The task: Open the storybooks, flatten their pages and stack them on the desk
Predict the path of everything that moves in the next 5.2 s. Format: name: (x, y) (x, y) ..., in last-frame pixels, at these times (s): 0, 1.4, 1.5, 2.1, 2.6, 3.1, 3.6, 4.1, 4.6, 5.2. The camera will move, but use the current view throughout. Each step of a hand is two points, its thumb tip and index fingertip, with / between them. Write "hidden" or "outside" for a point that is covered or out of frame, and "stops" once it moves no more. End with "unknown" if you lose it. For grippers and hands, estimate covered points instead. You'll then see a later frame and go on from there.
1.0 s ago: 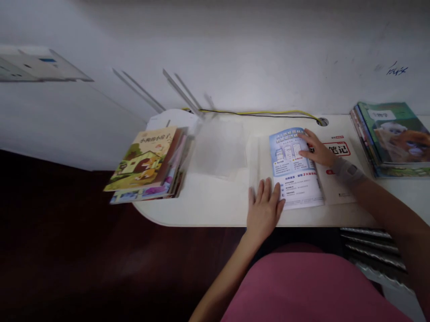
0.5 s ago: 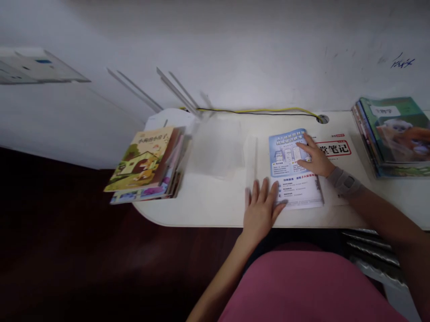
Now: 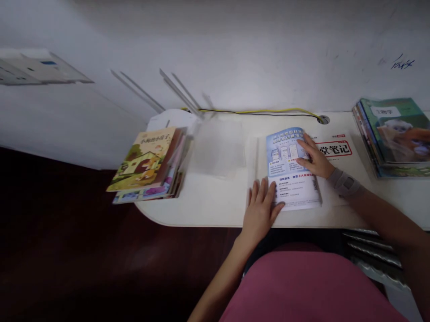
left hand: (280, 203)/(274, 184) (263, 202)/(250, 184) (263, 202)/(250, 184) (263, 201)/(251, 184) (263, 202)/(250, 184) (262, 202)/(251, 184) (263, 202)/(251, 183) (269, 209)/(258, 190) (275, 220)/(259, 193) (275, 226)/(256, 192)
right hand: (296, 160)/(295, 140) (296, 162)/(294, 145) (297, 162)/(293, 145) (288, 166)/(291, 148) (296, 184)/(297, 153) (290, 187)/(294, 156) (287, 191)/(291, 161) (287, 190)/(291, 171) (261, 209)/(249, 183) (249, 161)/(242, 144)

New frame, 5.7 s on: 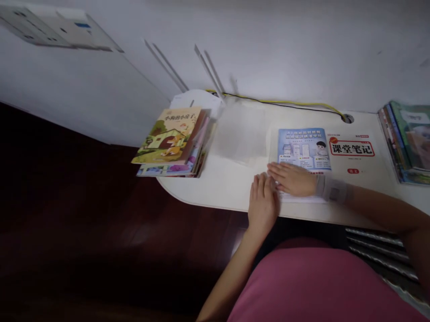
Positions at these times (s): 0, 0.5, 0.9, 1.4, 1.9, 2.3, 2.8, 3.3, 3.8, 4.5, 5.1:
orange Chinese workbook: (331, 167) (335, 166) (369, 167) (365, 161) (358, 163) (347, 162) (342, 164) (344, 168) (346, 168) (348, 170) (351, 167)
clear plastic book cover: (274, 161) (282, 159) (366, 148) (387, 160) (381, 164) (364, 165) (352, 166) (348, 169) (350, 169) (351, 172) (355, 168)
left hand: (271, 193)/(270, 178) (288, 190)/(275, 167) (359, 191)/(358, 152) (383, 181)/(374, 154) (390, 188)/(384, 161) (374, 201)/(372, 172) (373, 203)/(364, 176) (357, 182)/(360, 166) (333, 176)/(331, 174) (335, 180)/(326, 176) (337, 180)/(329, 174)
right hand: (275, 187)/(267, 173) (285, 198)/(283, 178) (383, 183)/(380, 165) (412, 190)/(401, 185) (424, 184)/(392, 170) (378, 187)/(373, 178) (365, 175)/(355, 162) (362, 149)/(361, 142) (372, 181)/(371, 181) (373, 179)/(374, 183) (375, 181)/(376, 190)

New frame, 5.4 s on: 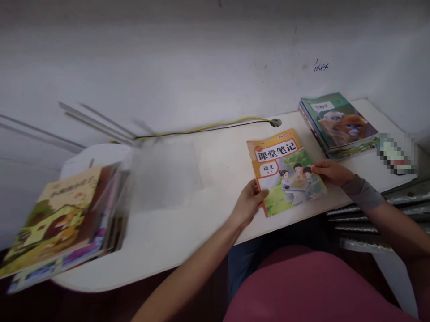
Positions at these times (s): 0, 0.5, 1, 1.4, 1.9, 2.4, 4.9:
orange Chinese workbook: (286, 170) (284, 172) (284, 165) (285, 164) (281, 163) (277, 167) (349, 115)
clear plastic book cover: (289, 170) (288, 172) (287, 165) (288, 164) (284, 163) (279, 167) (349, 115)
left hand: (272, 191)/(267, 182) (297, 188)/(292, 168) (316, 195)/(306, 169) (323, 202)/(313, 175) (323, 206)/(320, 187) (327, 208)/(327, 190) (330, 131)/(319, 119)
right hand: (308, 172)/(308, 177) (305, 173)/(307, 177) (317, 188)/(320, 194) (316, 188)/(323, 197) (297, 173)/(287, 166) (279, 140)/(280, 131) (364, 127)/(367, 116)

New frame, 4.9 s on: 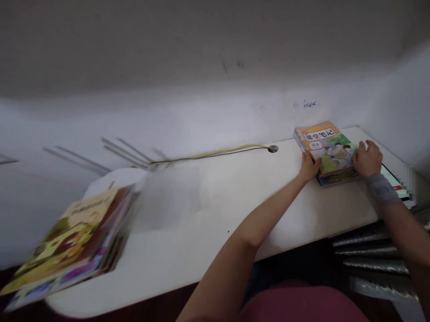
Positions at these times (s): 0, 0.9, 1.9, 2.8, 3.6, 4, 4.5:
yellow storybook with a house picture: (67, 235) (67, 235) (67, 235) (87, 233) (196, 184) (268, 183) (273, 182)
clear plastic book cover: hidden hidden (200, 215) (189, 237) (189, 237) (189, 237) (214, 212)
right hand: (355, 154)/(357, 143) (266, 193)/(264, 180) (292, 212)/(279, 205) (279, 225)/(274, 208) (246, 247)/(249, 208) (279, 210)/(282, 188) (276, 206)/(279, 188)

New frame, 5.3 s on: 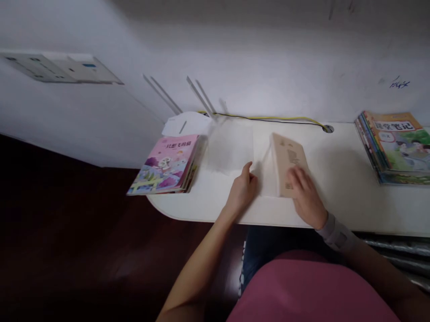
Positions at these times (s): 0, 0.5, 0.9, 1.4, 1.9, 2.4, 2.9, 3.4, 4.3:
yellow storybook with a house picture: (289, 165) (277, 171) (277, 171) (278, 170) (291, 172) (291, 168) (288, 172) (288, 171) (293, 173)
clear plastic book cover: (270, 172) (254, 169) (254, 169) (254, 166) (259, 170) (331, 169) (331, 171) (330, 171) (337, 173)
left hand: (253, 179)/(253, 164) (254, 178)/(257, 169) (253, 178)/(257, 170) (251, 179)/(255, 170) (321, 185)/(318, 158) (329, 191)/(328, 172) (322, 191)/(320, 174) (322, 191)/(320, 173) (325, 194)/(319, 174)
right hand: (297, 191)/(288, 171) (270, 201)/(268, 180) (270, 198)/(267, 181) (274, 191)/(276, 194) (310, 189)/(307, 191) (332, 198)/(329, 182) (331, 197)/(328, 183) (324, 203)/(328, 186) (331, 192)/(334, 175)

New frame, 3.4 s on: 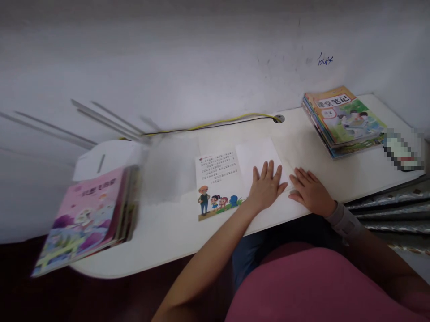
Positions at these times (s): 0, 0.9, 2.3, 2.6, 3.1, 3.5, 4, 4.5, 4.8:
yellow storybook with a house picture: (240, 178) (246, 179) hidden hidden (250, 176) (251, 176) stops
clear plastic book cover: (285, 164) (292, 163) (293, 161) stops
right hand: (289, 196)/(290, 177) (294, 183)/(294, 164) (292, 177)/(291, 157) stops

